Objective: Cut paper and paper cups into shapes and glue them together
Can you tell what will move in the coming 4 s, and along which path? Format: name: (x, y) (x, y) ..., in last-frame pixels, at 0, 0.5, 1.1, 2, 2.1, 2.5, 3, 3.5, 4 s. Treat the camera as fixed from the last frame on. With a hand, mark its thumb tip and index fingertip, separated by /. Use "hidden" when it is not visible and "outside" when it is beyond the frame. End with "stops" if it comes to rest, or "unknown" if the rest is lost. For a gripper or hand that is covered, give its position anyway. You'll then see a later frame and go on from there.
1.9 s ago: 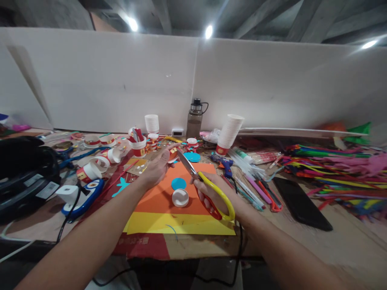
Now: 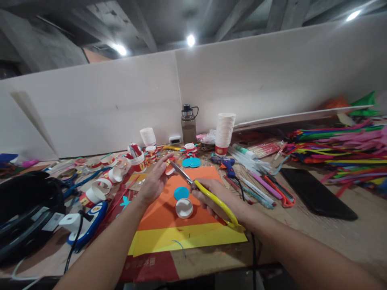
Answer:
scissors with yellow and red handles: (201, 189) (201, 189) (198, 189) (201, 178) (201, 178) (201, 180) (200, 179) (200, 181) (201, 182)
red paper cup ring: (169, 168) (170, 167) (165, 166) (166, 169) (166, 169) (166, 172) (167, 174) stops
left hand: (165, 161)/(172, 151) (166, 163)/(173, 153) (166, 163)/(166, 161) (169, 167)/(168, 162) (170, 167)/(169, 162) (170, 168)/(170, 166) (171, 169)/(170, 168) (172, 171)/(171, 171) (174, 171)/(174, 172)
right hand: (193, 193)/(193, 197) (194, 194)/(195, 197) (189, 193)/(192, 193) (204, 183)/(196, 171) (204, 183)/(196, 171) (205, 184)/(198, 173) (204, 183)/(197, 173) (204, 183)/(197, 175) (204, 185)/(199, 179)

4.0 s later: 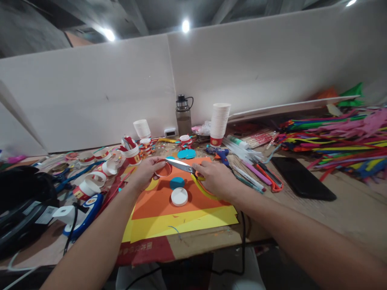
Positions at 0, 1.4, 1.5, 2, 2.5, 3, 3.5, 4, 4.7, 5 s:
scissors with yellow and red handles: (196, 172) (196, 175) (197, 174) (197, 172) (201, 161) (196, 165) (204, 160) (197, 168) stops
red paper cup ring: (164, 168) (163, 170) (163, 169) (166, 169) (179, 178) (185, 183) (172, 169) (169, 165) (166, 162) (166, 164)
left hand: (169, 162)/(169, 163) (168, 163)/(168, 164) (168, 163)/(168, 164) (170, 164)/(169, 165) (184, 172)/(184, 173) (189, 178)/(189, 177) (173, 165)/(174, 164) (171, 160)/(170, 157) (167, 158)/(165, 153) (169, 159)/(167, 154)
right hand: (199, 175)/(194, 169) (200, 176)/(194, 170) (201, 177)/(194, 171) (198, 177)/(190, 172) (191, 169)/(193, 154) (192, 175)/(188, 158) (196, 168)/(195, 153) (198, 172)/(193, 164) (203, 170)/(196, 161) (202, 170)/(196, 162)

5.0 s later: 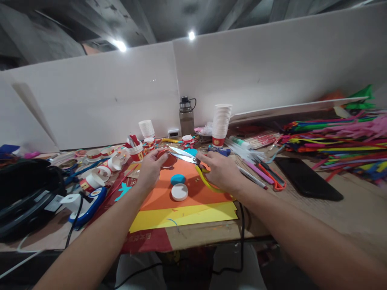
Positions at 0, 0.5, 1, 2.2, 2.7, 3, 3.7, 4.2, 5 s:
scissors with yellow and red handles: (199, 164) (198, 164) (198, 165) (197, 178) stops
right hand: (203, 166)/(197, 159) (202, 166)/(197, 160) (204, 168)/(198, 162) (186, 176)/(192, 188) (184, 178)/(191, 191) stops

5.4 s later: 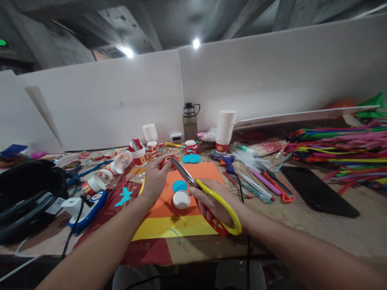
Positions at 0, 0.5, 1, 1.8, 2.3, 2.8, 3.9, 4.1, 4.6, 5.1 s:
scissors with yellow and red handles: (199, 188) (200, 183) (203, 179) (205, 181) (203, 186) stops
right hand: (189, 187)/(195, 199) (192, 180)/(201, 198) (196, 175)/(194, 187) (193, 182)/(197, 189) (193, 184)/(199, 199) (192, 185)/(197, 198) (192, 186)/(192, 201) (192, 186)/(194, 202) (192, 186)/(192, 200) (191, 186)/(191, 199)

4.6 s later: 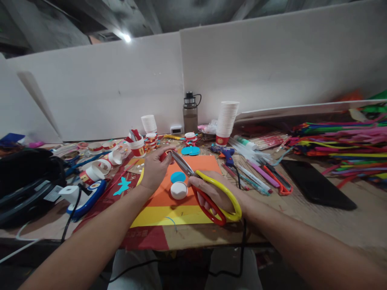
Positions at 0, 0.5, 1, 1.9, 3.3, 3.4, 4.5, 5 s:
scissors with yellow and red handles: (200, 179) (199, 179) (199, 179) (200, 175) (203, 169) (203, 169) (201, 181) (201, 181)
red paper cup ring: (165, 155) (165, 155) (165, 156) (166, 155) (167, 158) (167, 158) (170, 158) (174, 162)
left hand: (172, 153)/(176, 147) (171, 153)/(175, 147) (171, 153)/(176, 148) (169, 153)/(175, 148) (171, 153)/(171, 150) (171, 153)/(172, 150) (177, 157)/(179, 154) (181, 163)/(181, 163)
right hand: (190, 177)/(189, 190) (189, 177)/(188, 190) (190, 176)/(189, 190) (193, 168)/(191, 185) (204, 172)/(202, 165) (206, 172)/(204, 166) (188, 159)/(188, 155) (181, 160)/(181, 164)

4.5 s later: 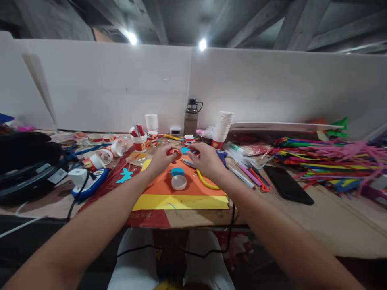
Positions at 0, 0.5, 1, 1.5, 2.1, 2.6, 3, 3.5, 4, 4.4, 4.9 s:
red paper cup ring: (174, 153) (177, 157) (178, 159) (179, 160) (178, 159) (178, 159) (177, 158) (180, 160) (172, 152) (178, 153) (183, 153)
left hand: (180, 153)/(181, 151) (183, 159)/(182, 159) (183, 161)/(184, 160) (182, 163)/(183, 161) (184, 158)/(182, 158) (181, 159)/(183, 158) (183, 157)/(183, 157) (182, 160)/(186, 159) (177, 148)/(174, 148) (181, 152)/(177, 149) (183, 151)/(184, 149)
right hand: (190, 155)/(190, 152) (183, 156)/(182, 159) (185, 157)/(183, 161) (187, 163)/(186, 163) (189, 154)/(188, 160) (189, 160)/(187, 161) (187, 156)/(186, 157) (188, 161)/(188, 162) (185, 155)/(188, 165) (184, 157)/(186, 150) (189, 153)/(187, 153)

